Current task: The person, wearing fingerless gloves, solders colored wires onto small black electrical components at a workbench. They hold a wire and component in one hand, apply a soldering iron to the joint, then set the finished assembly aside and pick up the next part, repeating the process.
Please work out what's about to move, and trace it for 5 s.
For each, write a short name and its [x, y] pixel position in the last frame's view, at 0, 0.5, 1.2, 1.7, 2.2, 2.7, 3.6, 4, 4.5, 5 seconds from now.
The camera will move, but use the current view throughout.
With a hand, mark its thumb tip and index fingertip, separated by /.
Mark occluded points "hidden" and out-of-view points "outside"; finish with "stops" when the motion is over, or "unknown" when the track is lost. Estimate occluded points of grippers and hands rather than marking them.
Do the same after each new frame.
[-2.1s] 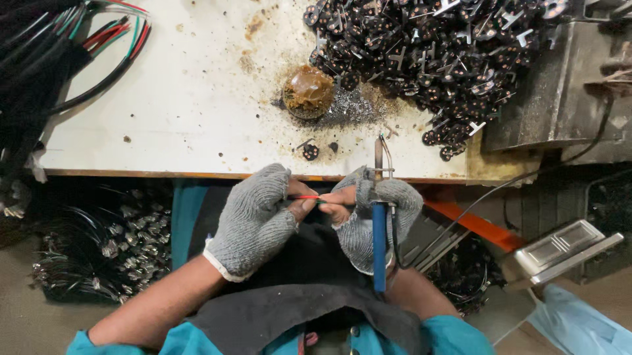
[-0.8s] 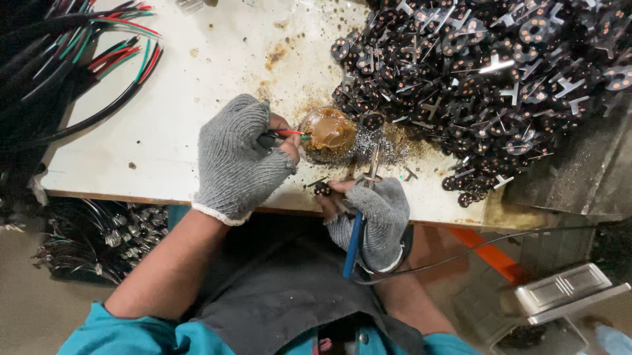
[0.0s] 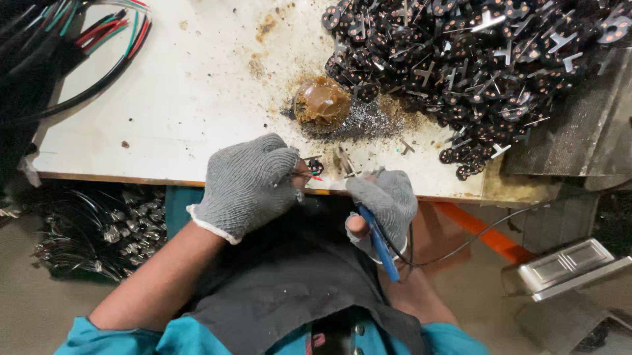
blue-handled soldering iron: [369, 217] [361, 230] [359, 231] [356, 238] [375, 217] [368, 193] [385, 189] [383, 187] [373, 192] [377, 196]
black cable with red and green wires: [303, 174] [308, 175] [310, 173] [311, 175] [311, 175] [314, 178] [311, 193] stops
small round black component: [314, 167] [314, 167] [314, 167] [314, 167] [314, 167] [314, 167] [318, 184] [318, 179] [318, 170] [320, 168]
left hand: [301, 182]/[298, 177] [303, 184]/[296, 177] [306, 182]/[296, 173] [308, 190]/[296, 175] [306, 185]/[298, 174] [307, 188]/[298, 175] [304, 199]/[308, 189] [310, 198]/[305, 194] [306, 196]/[305, 198] [306, 202]/[306, 197]
right hand: [341, 217]/[353, 188] [341, 218]/[341, 202] [340, 216]/[336, 202] [341, 223]/[339, 214] [342, 210]/[351, 196] [329, 182]/[337, 173] [332, 187]/[348, 177] [334, 189]/[360, 172] [318, 205]/[332, 188] [324, 195]/[335, 193]

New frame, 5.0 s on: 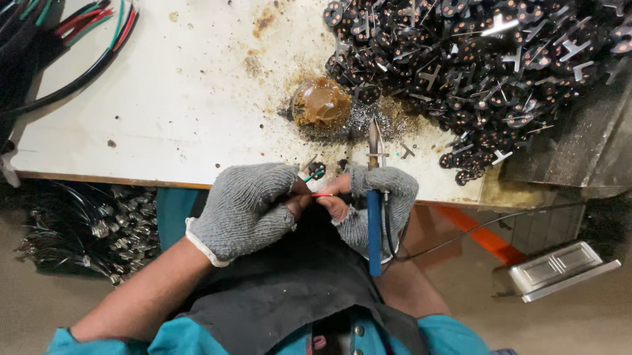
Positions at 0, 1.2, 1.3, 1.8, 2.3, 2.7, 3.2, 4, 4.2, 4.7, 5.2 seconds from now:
blue-handled soldering iron: [374, 199] [365, 199] [363, 200] [378, 193] [383, 196] [379, 195] [380, 193] [342, 195] [352, 187] [344, 191] [341, 194]
black cable with red and green wires: [309, 194] [298, 189] [297, 188] [300, 185] [268, 154] [270, 113] [261, 116] [293, 199] [288, 178] stops
small round black component: [317, 171] [305, 157] [304, 157] [308, 154] [281, 119] [288, 82] [274, 72] [314, 185] [306, 175] stops
left hand: [302, 204]/[301, 198] [296, 196]/[292, 174] [299, 197]/[297, 166] [310, 198]/[304, 186] [288, 159]/[277, 151] [290, 124]/[275, 117] [282, 125]/[269, 122] [296, 215]/[290, 201] [297, 192]/[286, 177] [295, 191]/[289, 174] [296, 182]/[291, 172]
right hand: [320, 197]/[331, 194] [311, 194]/[326, 188] [312, 197]/[341, 180] [325, 194]/[368, 173] [335, 183]/[368, 178] [334, 172]/[345, 170] [332, 175]/[360, 171] [316, 181]/[312, 166] [309, 182]/[316, 157] [299, 185]/[319, 167] [301, 183]/[317, 167]

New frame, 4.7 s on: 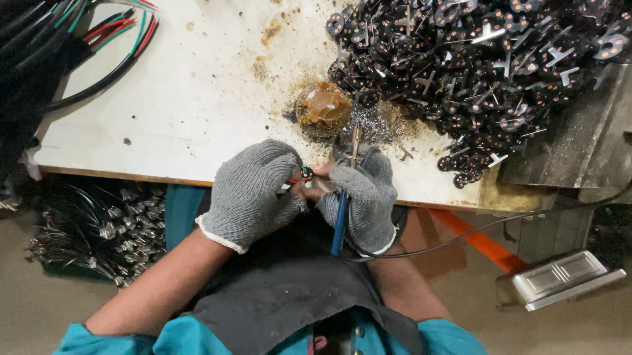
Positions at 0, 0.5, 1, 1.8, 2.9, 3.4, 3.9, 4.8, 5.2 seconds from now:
blue-handled soldering iron: [346, 193] [342, 196] [354, 231] [347, 235] [349, 237] [363, 227] [380, 206] [371, 203] [390, 187]
left hand: [299, 193]/[293, 176] [300, 184]/[295, 174] stops
right hand: [303, 187]/[321, 169] [304, 185]/[320, 169] [333, 220]/[335, 205] [330, 226]/[326, 210] [336, 222]/[332, 215] [339, 218]/[348, 206] [355, 208]/[366, 181] [338, 178]/[354, 181] [342, 166]/[379, 162]

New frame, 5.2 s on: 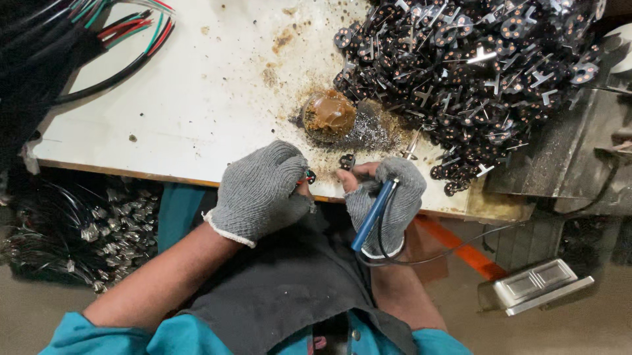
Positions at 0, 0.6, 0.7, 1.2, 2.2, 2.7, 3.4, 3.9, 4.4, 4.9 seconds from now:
blue-handled soldering iron: [385, 193] [357, 201] [359, 203] [357, 205] [369, 194] [368, 197] [361, 199] [376, 196] [379, 191] [369, 202]
black cable with red and green wires: [302, 181] [307, 181] [307, 181] [306, 179] [307, 177] [309, 179] [307, 177] [250, 215] [255, 151] [264, 33]
small round black component: [310, 177] [314, 177] [313, 177] [313, 175] [313, 173] [315, 175] [314, 173] [283, 215] [306, 147] [343, 37]
small round black component: [347, 162] [322, 187] [320, 188] [323, 187] [332, 174] [328, 180] [321, 184] [335, 177] [340, 171] [326, 181]
left hand: [302, 186]/[297, 175] [305, 182]/[299, 174] [305, 181]/[299, 174] [303, 182]/[298, 175] [303, 182]/[299, 173] [309, 184]/[299, 176] [306, 180]/[298, 173] [245, 226]/[247, 206] unknown
right hand: [340, 172]/[375, 169] [324, 191]/[325, 183] [324, 191]/[326, 183] [327, 184]/[332, 178] [331, 184]/[341, 163] [329, 184]/[352, 176] [328, 187]/[334, 178] [334, 182]/[364, 172] [334, 175]/[362, 166] [323, 187]/[330, 168]

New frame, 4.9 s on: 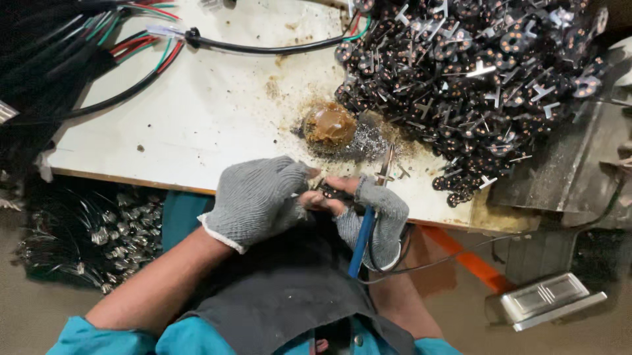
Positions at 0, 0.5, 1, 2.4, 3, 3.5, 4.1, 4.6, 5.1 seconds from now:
blue-handled soldering iron: [371, 212] [356, 220] [370, 210] [375, 222] [376, 235] [382, 242] [386, 229] [386, 221] [380, 215]
black cable with red and green wires: [123, 96] [123, 96] [123, 96] [269, 202] [307, 226] [307, 216] [299, 218] [297, 209] [304, 211]
left hand: [313, 198]/[308, 178] [310, 197]/[300, 188] [309, 206]/[313, 189] [252, 217]/[252, 207] [310, 240]/[306, 221] [306, 223]/[302, 214] [308, 229]/[315, 199] [313, 215]/[305, 208] [313, 218]/[309, 212]
right hand: [326, 197]/[333, 178] [332, 201]/[331, 184] [331, 202]/[364, 189] [317, 212]/[348, 193] [325, 219]/[330, 215] [328, 220]/[374, 219] [334, 219]/[374, 208] [331, 220]/[363, 199] [327, 212]/[347, 200]

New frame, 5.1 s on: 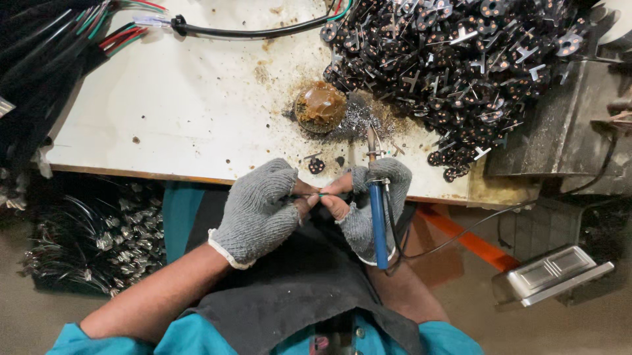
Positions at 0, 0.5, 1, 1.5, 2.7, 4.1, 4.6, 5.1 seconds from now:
blue-handled soldering iron: [376, 196] [377, 203] [360, 189] [351, 194] [357, 225] [352, 230] [354, 229] [362, 216]
black cable with red and green wires: [301, 196] [283, 195] [278, 113] [269, 132] [302, 174] [309, 174] stops
left hand: [310, 203]/[306, 198] [303, 181]/[291, 180] [296, 119]/[279, 115] [292, 137]/[279, 134] [306, 173]/[300, 171] [310, 181]/[302, 171] stops
right hand: [324, 197]/[344, 184] [326, 189]/[354, 178] [324, 172]/[336, 166] [313, 180]/[326, 168] [337, 213]/[339, 199] [337, 223]/[335, 208] [336, 223]/[335, 206] [341, 203]/[345, 191]

